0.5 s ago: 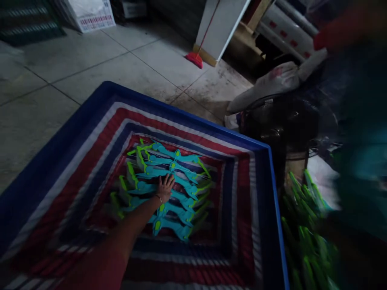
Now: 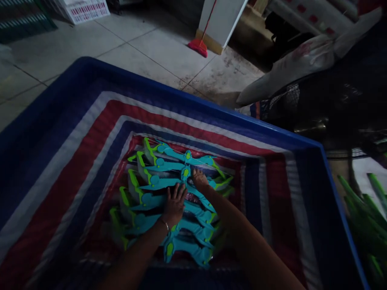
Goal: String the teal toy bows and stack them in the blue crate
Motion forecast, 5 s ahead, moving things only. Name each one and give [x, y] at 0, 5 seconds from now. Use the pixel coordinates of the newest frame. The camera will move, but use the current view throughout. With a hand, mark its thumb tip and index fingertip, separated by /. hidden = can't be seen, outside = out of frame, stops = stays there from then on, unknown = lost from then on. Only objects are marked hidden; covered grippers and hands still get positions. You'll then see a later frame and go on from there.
left hand: [187, 205]/[188, 190] [174, 221]/[172, 207]

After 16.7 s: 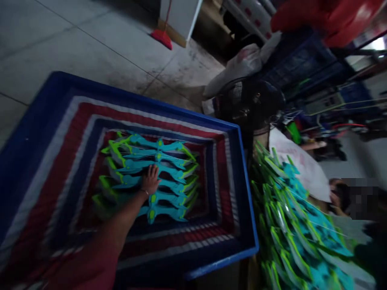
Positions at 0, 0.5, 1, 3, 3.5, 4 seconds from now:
teal and green toy bow: hidden [168, 159] [156, 158] [161, 154] hidden hidden
teal and green toy bow: hidden hidden hidden hidden [231, 142] [150, 143]
left hand: [159, 178]/[157, 168] [159, 179]/[159, 168] [159, 179]/[158, 168] [161, 165]/[159, 156] stops

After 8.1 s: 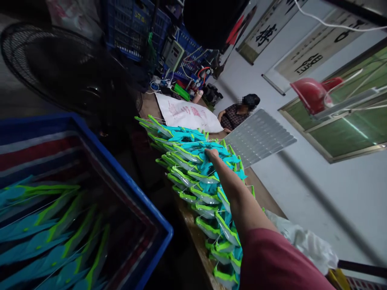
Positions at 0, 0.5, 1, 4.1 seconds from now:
teal and green toy bow: [204, 150] [143, 198] outside hidden

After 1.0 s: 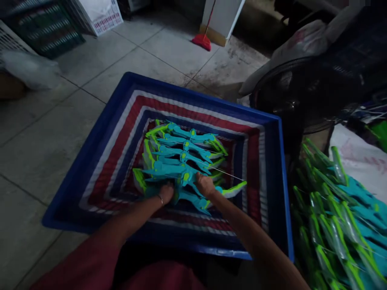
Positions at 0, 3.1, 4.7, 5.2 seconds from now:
left hand: [175, 195]/[174, 190] [172, 197]/[180, 181] unknown
right hand: [202, 178]/[204, 177] [225, 160]/[222, 154] outside unknown

